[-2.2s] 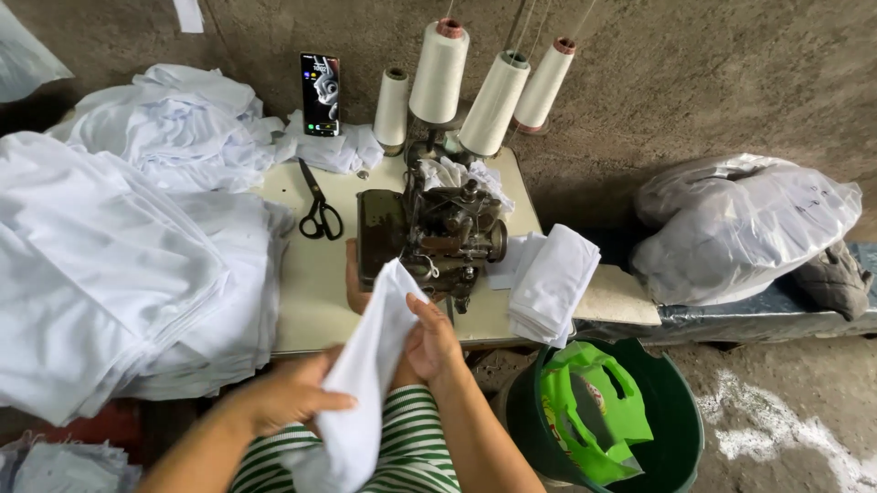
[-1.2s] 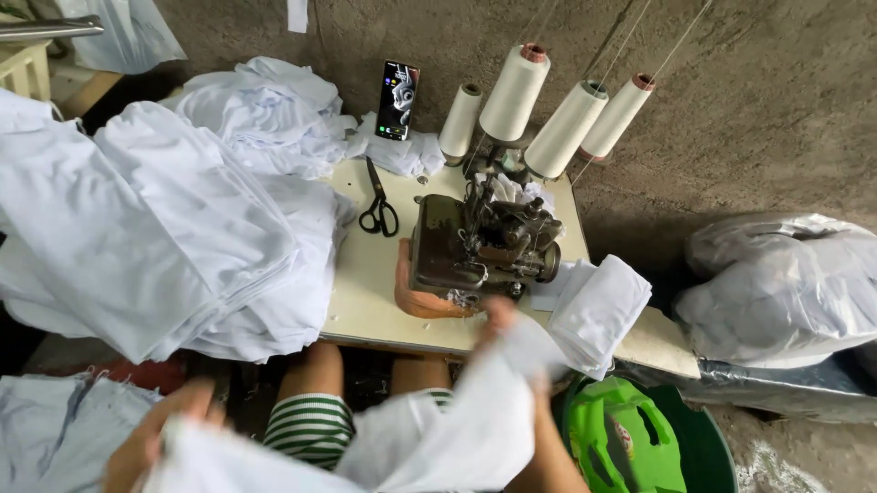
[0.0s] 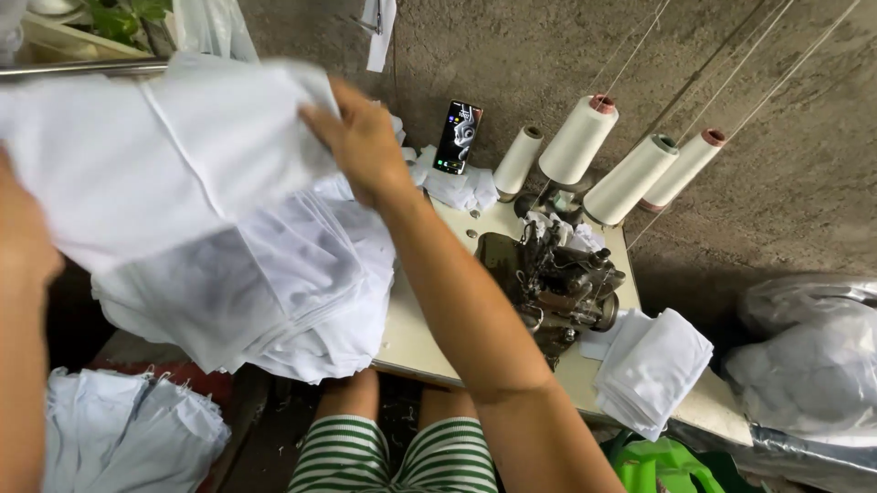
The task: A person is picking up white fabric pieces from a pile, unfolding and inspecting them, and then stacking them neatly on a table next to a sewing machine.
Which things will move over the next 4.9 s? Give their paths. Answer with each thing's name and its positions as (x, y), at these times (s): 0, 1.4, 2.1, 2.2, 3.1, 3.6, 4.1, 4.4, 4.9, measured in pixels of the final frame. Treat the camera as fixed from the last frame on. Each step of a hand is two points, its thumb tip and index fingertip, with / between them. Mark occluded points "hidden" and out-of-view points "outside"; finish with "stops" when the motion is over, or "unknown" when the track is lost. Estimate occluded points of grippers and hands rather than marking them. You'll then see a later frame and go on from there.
white fabric shorts: (164, 157) (210, 226) stops
white fabric shorts: hidden (336, 130) (532, 316) (564, 327) (517, 438) (527, 433) (515, 373) (489, 381) (499, 355)
left hand: (41, 186)/(26, 163) (321, 123)/(323, 120) (526, 337)/(511, 286) (507, 351)/(508, 324) (468, 355)/(453, 359) (574, 357)/(611, 365) (577, 300)/(599, 302) (532, 275)/(535, 264) (521, 273)/(529, 268)
right hand: (303, 109)/(306, 85) (482, 378)/(487, 360) (538, 280)/(551, 285) (604, 293)/(622, 308) (595, 434)/(590, 410) (601, 346)/(588, 336) (512, 410)/(521, 407) (514, 411)/(507, 410) (521, 400)/(526, 396)

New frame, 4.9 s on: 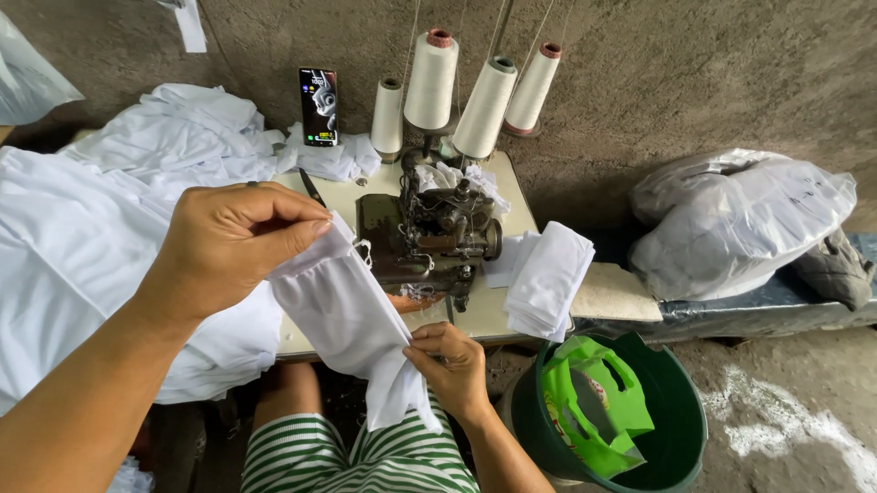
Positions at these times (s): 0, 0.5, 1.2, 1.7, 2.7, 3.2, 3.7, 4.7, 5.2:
white fabric shorts: (349, 318) (381, 343) (385, 386) (390, 374) (389, 370) (392, 365) (384, 352) (378, 312) (384, 301)
left hand: (320, 230)/(328, 222) (407, 250)/(407, 248) (395, 315)/(384, 303) (371, 309)/(368, 310) (395, 301)/(409, 261) (403, 280)/(411, 257) (408, 281)/(410, 262) (405, 287)/(391, 232) (409, 267)/(377, 208)
right hand: (405, 352)/(408, 347) (399, 398)/(399, 395) (407, 404)/(408, 405) (412, 401)/(413, 402) (397, 409)/(401, 410) (409, 395)/(411, 396) (405, 371)/(407, 374) (407, 300)/(406, 306) (411, 372)/(412, 372)

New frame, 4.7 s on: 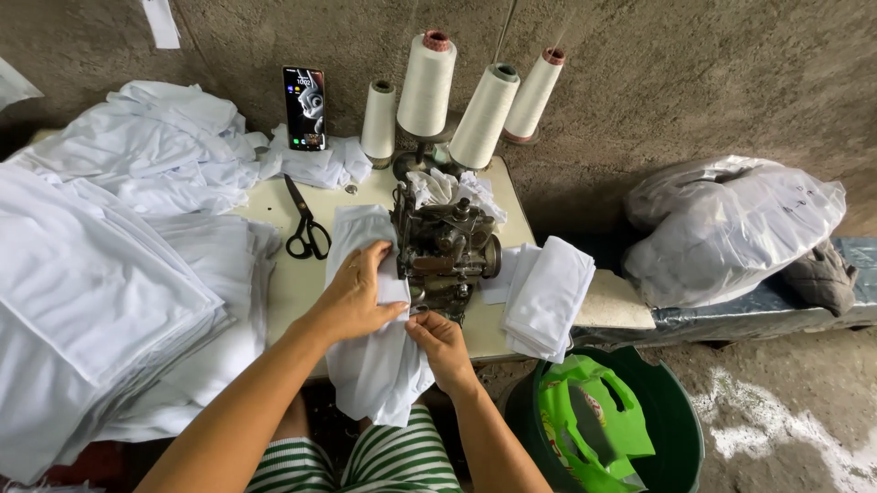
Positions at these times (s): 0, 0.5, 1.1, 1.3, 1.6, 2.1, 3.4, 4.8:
white fabric shorts: (373, 336) (378, 322) (371, 312) (369, 312) (367, 317) (377, 339) (365, 297) (357, 268)
left hand: (401, 308)/(386, 249) (406, 287)/(371, 224) (372, 397)/(338, 330) (403, 435)/(396, 404) (363, 431)/(365, 417) (442, 477)/(444, 461) (398, 317)/(396, 298) (403, 308)/(402, 289)
right hand: (403, 322)/(402, 328) (407, 396)/(407, 395) (444, 419)/(445, 417) (422, 426)/(412, 418) (392, 411)/(379, 415) (447, 463)/(447, 462) (428, 440)/(430, 439) (394, 379)/(397, 380)

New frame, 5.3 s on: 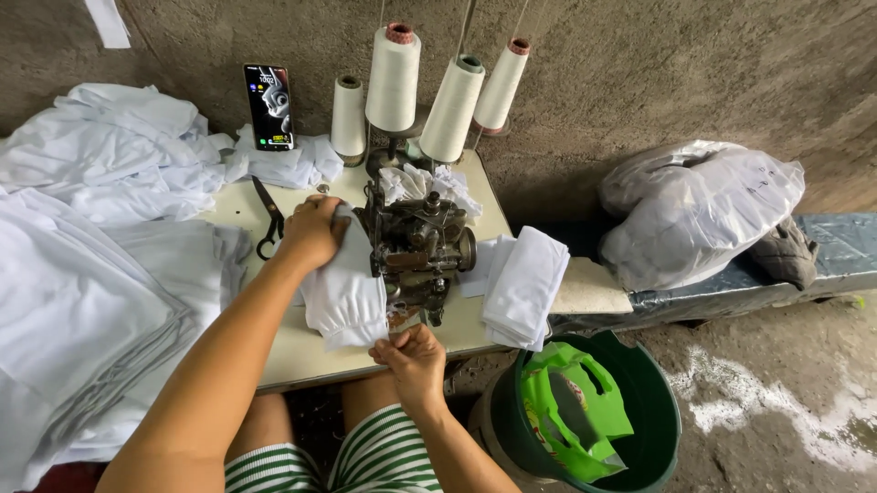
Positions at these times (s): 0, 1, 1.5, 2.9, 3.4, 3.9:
white fabric shorts: (340, 281) (316, 216) (261, 335) (305, 474) (114, 397) outside
left hand: (344, 211)/(340, 206) (301, 135)/(289, 129) (235, 317)/(251, 287) unknown
right hand: (380, 343)/(397, 345) (387, 305)/(378, 282) (403, 301)/(385, 315) outside (199, 249)/(192, 231) (11, 201)/(17, 180)

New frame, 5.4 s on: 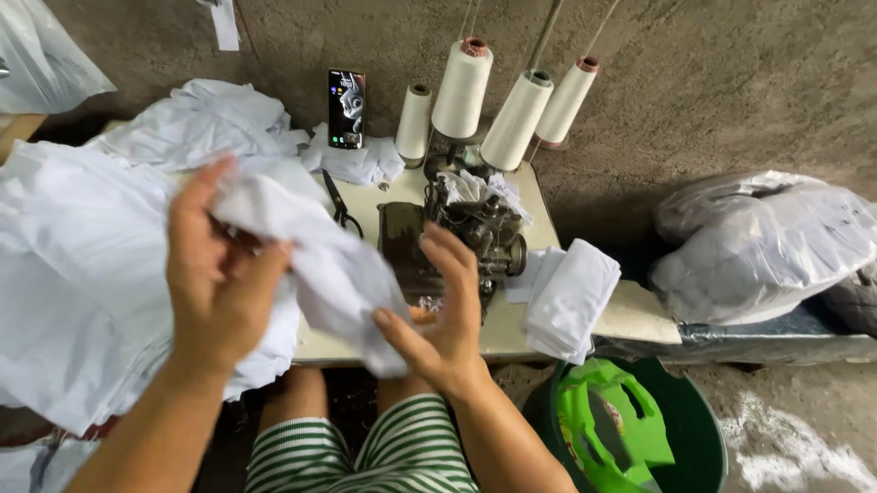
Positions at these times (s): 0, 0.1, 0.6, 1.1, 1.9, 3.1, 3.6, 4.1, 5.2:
white fabric shorts: (318, 267) (358, 372) (365, 399) (472, 401) (368, 381) (343, 340) (396, 385) (409, 387) (409, 367)
left hand: (282, 244)/(241, 180) (311, 290)/(305, 263) (344, 337)/(365, 320) outside (431, 290)/(423, 278) (324, 258)/(325, 246) (433, 275)/(431, 270) (433, 317)/(432, 272) (433, 293)/(436, 271)
right hand: (376, 313)/(413, 247) (365, 317)/(374, 284) (434, 331)/(429, 329) (502, 296)/(491, 287) (382, 387)/(401, 356) (390, 391)/(396, 390) (403, 431)/(404, 430) (425, 427)/(423, 422) (429, 383)/(425, 388)

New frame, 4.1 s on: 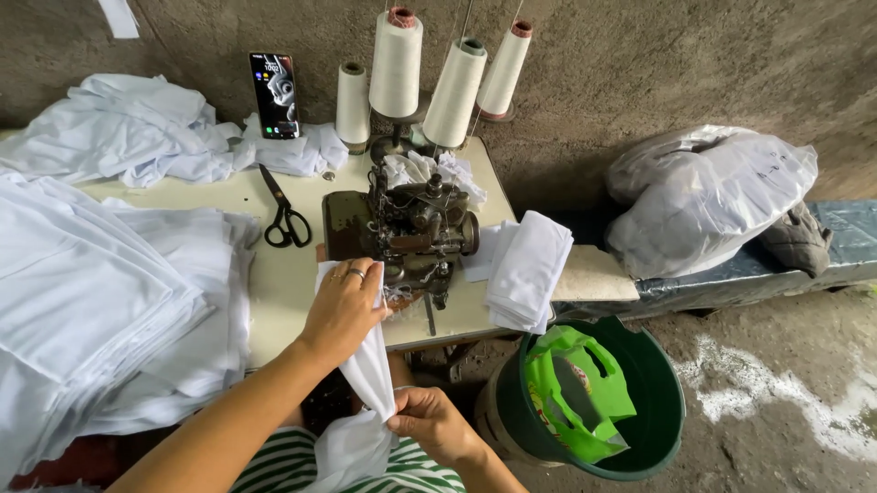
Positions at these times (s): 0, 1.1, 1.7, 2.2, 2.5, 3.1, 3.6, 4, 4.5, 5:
white fabric shorts: (367, 383) (366, 363) (361, 340) (360, 319) (357, 299) (362, 307) (353, 330) (354, 322) stops
left hand: (387, 308)/(380, 262) (383, 284)/(384, 260) (381, 285)/(382, 269) (378, 292)/(361, 236) (385, 276)/(355, 211) (319, 399)/(304, 403) (351, 417)/(347, 409) (334, 405)/(334, 411) (366, 418)/(355, 421) (401, 428)/(400, 419)
right hand: (388, 421)/(385, 417) (390, 376)/(386, 381) (386, 335)/(384, 346) (383, 302)/(380, 312) (393, 319)/(386, 330) (407, 391)/(407, 396) (393, 429)/(398, 419) (384, 426)/(391, 424) (399, 416)/(405, 407) (416, 419)/(408, 410)

